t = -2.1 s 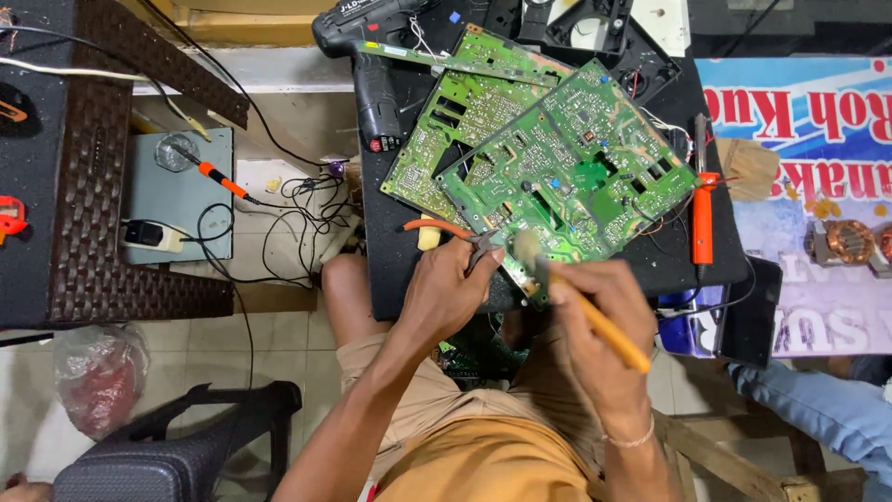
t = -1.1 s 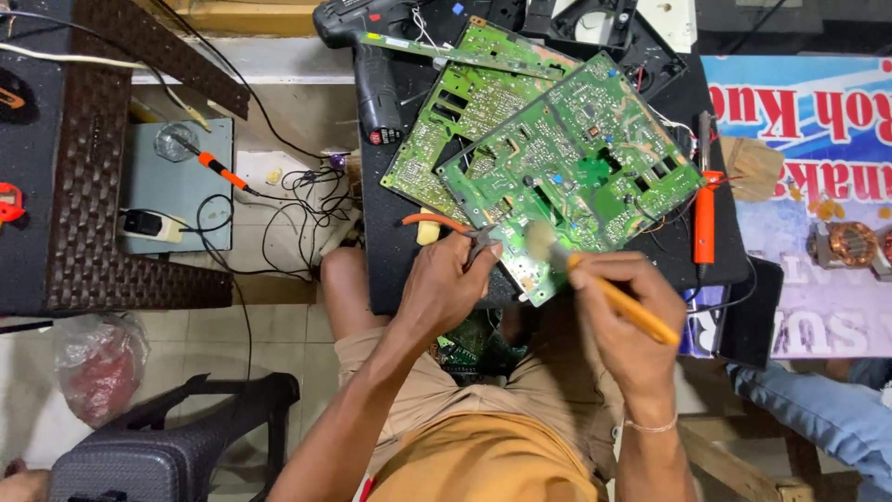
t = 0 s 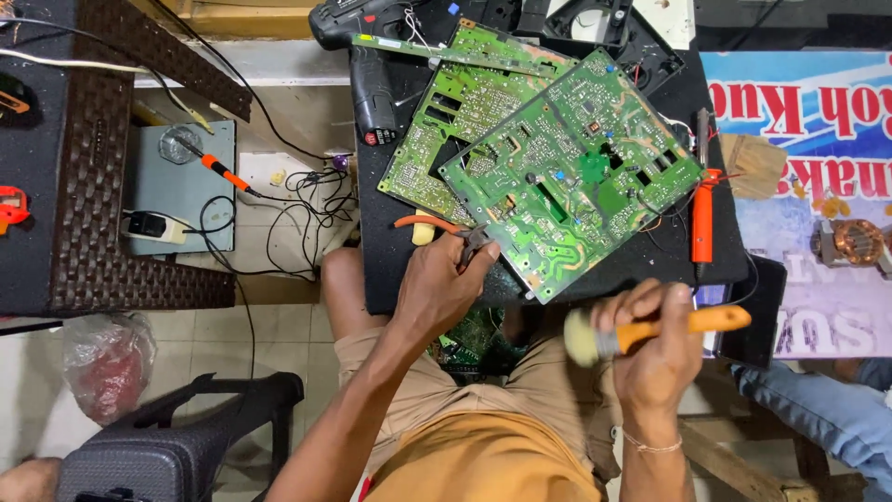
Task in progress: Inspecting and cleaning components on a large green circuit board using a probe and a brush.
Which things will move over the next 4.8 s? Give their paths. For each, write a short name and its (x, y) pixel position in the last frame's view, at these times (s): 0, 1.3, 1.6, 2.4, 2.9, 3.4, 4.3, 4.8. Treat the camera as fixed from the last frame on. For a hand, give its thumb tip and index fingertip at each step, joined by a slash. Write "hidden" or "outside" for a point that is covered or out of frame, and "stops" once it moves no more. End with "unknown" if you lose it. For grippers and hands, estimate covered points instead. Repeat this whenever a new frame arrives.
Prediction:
orange-handled brush: (655, 328) (534, 328) (527, 331) (520, 331) (517, 330) (521, 330) (517, 328) (514, 327)
orange-handled cutting pliers: (450, 231) (429, 248) (450, 270) (463, 243) (459, 256) (462, 254) (468, 269) (467, 271)
left hand: (492, 252)/(465, 279) (465, 250)/(481, 257) (494, 266)/(508, 285) (498, 258)/(472, 274) (493, 269)/(478, 268) (502, 269)/(472, 298) (512, 270)/(512, 310) (511, 273)/(505, 302)
right hand: (683, 288)/(646, 314) (530, 295)/(526, 279) (522, 301)/(521, 279) (512, 300)/(516, 284) (512, 299)/(516, 283) (515, 300)/(515, 280) (514, 292)/(518, 278) (511, 292)/(513, 281)

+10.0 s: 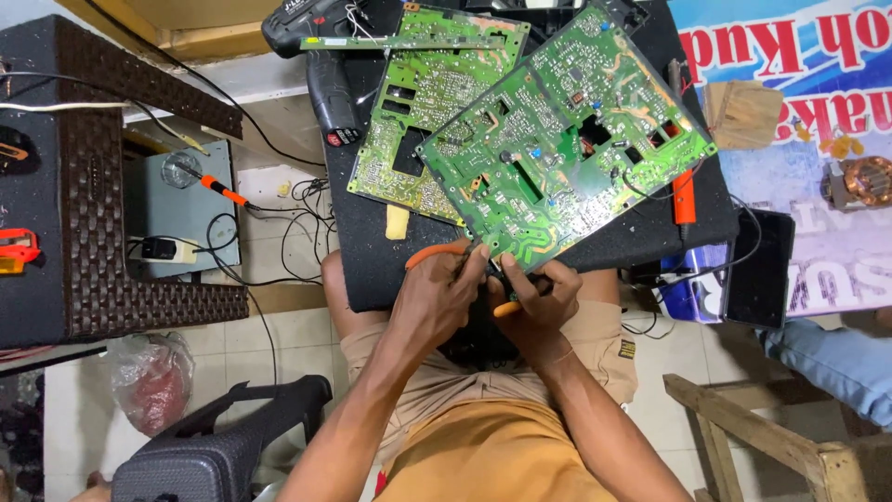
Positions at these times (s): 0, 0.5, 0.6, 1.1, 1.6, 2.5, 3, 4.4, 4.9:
left hand: (488, 248)/(480, 297) (481, 253)/(474, 289) (484, 255)/(473, 292) (483, 256)/(471, 295) (489, 250)/(476, 291) (483, 244)/(476, 290) (484, 253)/(472, 295) (487, 247)/(472, 289) (490, 241)/(458, 286)

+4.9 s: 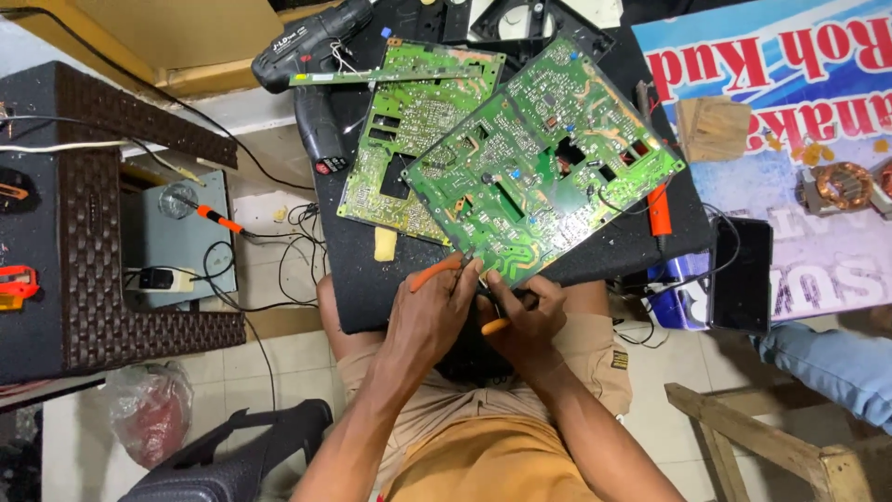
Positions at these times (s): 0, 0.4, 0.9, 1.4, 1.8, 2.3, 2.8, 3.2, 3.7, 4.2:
left hand: (475, 258)/(446, 302) (478, 262)/(449, 310) (482, 266)/(453, 312) (473, 268)/(464, 308) (466, 268)/(463, 306) (466, 263)/(458, 312) (466, 263)/(460, 309) (463, 265)/(460, 310) (466, 264)/(465, 312) (466, 261)/(467, 308)

